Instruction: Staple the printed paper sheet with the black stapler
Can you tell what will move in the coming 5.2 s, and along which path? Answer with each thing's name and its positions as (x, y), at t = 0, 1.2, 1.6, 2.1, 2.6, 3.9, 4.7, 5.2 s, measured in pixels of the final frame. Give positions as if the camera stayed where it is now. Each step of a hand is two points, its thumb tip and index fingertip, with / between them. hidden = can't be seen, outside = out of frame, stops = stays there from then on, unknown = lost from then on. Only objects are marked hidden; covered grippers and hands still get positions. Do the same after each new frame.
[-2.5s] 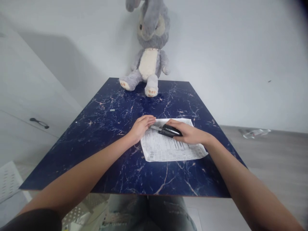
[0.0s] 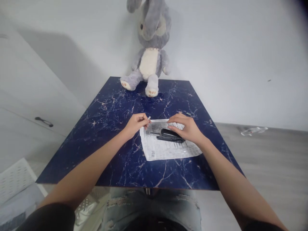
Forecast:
left hand: (150, 120)/(146, 123) (156, 133)/(158, 132) (156, 136)/(156, 134) (155, 136)/(157, 136) (155, 134)/(158, 129) (137, 108)/(127, 116) (139, 113)/(130, 120) (142, 115)/(133, 122)
right hand: (170, 127)/(168, 125) (164, 137)/(162, 133) (164, 137)/(163, 134) (164, 137)/(163, 134) (161, 139)/(161, 136) (172, 194)/(175, 197) unknown

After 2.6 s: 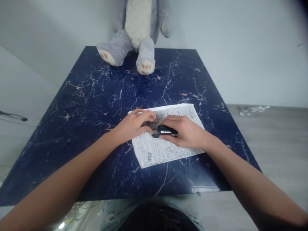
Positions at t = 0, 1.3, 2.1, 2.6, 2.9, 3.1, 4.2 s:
black stapler: (165, 132) (173, 135) (173, 135) (173, 135) (173, 135) (173, 135) (201, 117)
printed paper sheet: (166, 136) (166, 136) (166, 136) (166, 136) (166, 136) (166, 136) (193, 122)
left hand: (152, 127)/(155, 122) (122, 93)/(110, 106) (126, 100)/(114, 111) (131, 103)/(120, 113) (132, 103)/(125, 114) (132, 104)/(123, 114) (125, 99)/(114, 110)
right hand: (160, 137)/(160, 132) (173, 189)/(175, 189) unknown

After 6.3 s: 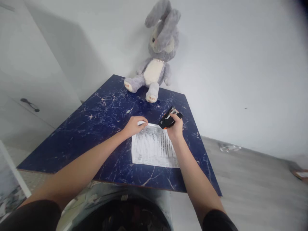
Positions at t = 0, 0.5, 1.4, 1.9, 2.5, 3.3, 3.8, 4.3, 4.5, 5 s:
black stapler: (169, 119) (175, 120) (170, 125) (170, 124) (170, 156) (173, 133) (170, 130) (166, 126) (156, 128) (156, 126)
printed paper sheet: (154, 146) (156, 145) (155, 144) (155, 145) (154, 143) (161, 143) (162, 144) (162, 147) stops
left hand: (147, 123)/(148, 125) (148, 123)/(148, 125) (147, 123)/(148, 124) (147, 123)/(148, 124) (147, 121)/(147, 121) (147, 128)/(150, 127) (145, 129)/(150, 128) (147, 120)/(149, 117) (147, 124)/(153, 123) (153, 135)/(155, 123)
right hand: (171, 113)/(173, 109) (174, 116)/(176, 109) (173, 129)/(164, 124) (171, 130)/(167, 125) (166, 158)/(166, 152) (168, 136)/(168, 129) (171, 119)/(167, 118) (174, 118)/(170, 115) (166, 122)/(165, 121) (159, 129)/(166, 122)

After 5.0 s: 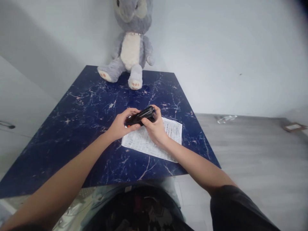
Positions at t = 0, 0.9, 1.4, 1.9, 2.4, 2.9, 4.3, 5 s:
black stapler: (141, 117) (173, 108) (160, 124) (157, 131) (153, 131) (153, 134) (120, 130) (140, 130)
printed paper sheet: (153, 138) (130, 158) (117, 139) (115, 140) (114, 140) (113, 140) (118, 143) (139, 138)
left hand: (140, 127)/(140, 113) (143, 139)/(145, 129) (140, 130)/(147, 127) (144, 129)/(149, 126) (144, 146)/(150, 137) (142, 144)/(149, 136) (100, 103)/(104, 106) (129, 115)/(134, 116)
right hand: (142, 119)/(151, 109) (169, 103)/(167, 97) (160, 129)/(153, 125) (151, 134)/(151, 134) (145, 121)/(154, 130) (144, 126)/(150, 132) (118, 136)/(124, 134) (138, 136)/(140, 130)

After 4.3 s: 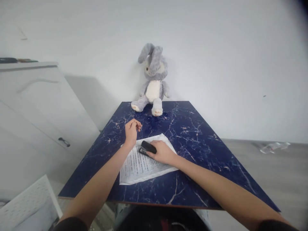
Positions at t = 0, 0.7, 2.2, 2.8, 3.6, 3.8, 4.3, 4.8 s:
black stapler: (148, 149) (165, 150) stops
printed paper sheet: (147, 160) (165, 158) (164, 156) stops
left hand: (137, 126)/(140, 128) (155, 136)/(159, 137) (155, 133)/(155, 131) (148, 133)/(149, 131) (143, 129)/(146, 127) (152, 131)/(152, 129) (157, 148)/(154, 146) (157, 151)/(154, 150)
right hand: (148, 153)/(152, 152) (164, 155)/(165, 150) (164, 154)/(165, 149) (174, 135)/(173, 137) (185, 129)/(183, 129) (168, 148)/(165, 140) (167, 153)/(164, 148) (168, 153)/(164, 147)

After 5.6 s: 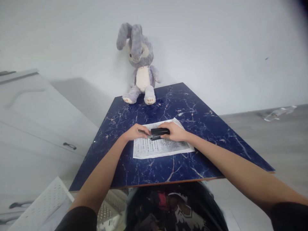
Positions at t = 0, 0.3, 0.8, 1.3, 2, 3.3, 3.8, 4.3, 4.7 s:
black stapler: (160, 133) (158, 135) (183, 137) (191, 115) (147, 129) (185, 116) (186, 121) (187, 125) (186, 127)
printed paper sheet: (162, 140) (162, 140) (182, 141) (190, 121) (149, 133) (166, 147) (158, 145) stops
left hand: (148, 138)/(149, 135) (151, 134)/(150, 131) (144, 123)/(143, 125) (141, 120)/(141, 123) (131, 114)/(132, 116) (159, 133)/(158, 130) (152, 129)/(154, 126) stops
right hand: (162, 136)/(158, 132) (159, 138)/(155, 134) (185, 139)/(179, 136) (194, 115)/(188, 115) (152, 130)/(149, 128) (188, 118)/(184, 116) (189, 124)/(182, 124) (188, 129)/(182, 129) (186, 132)/(181, 132)

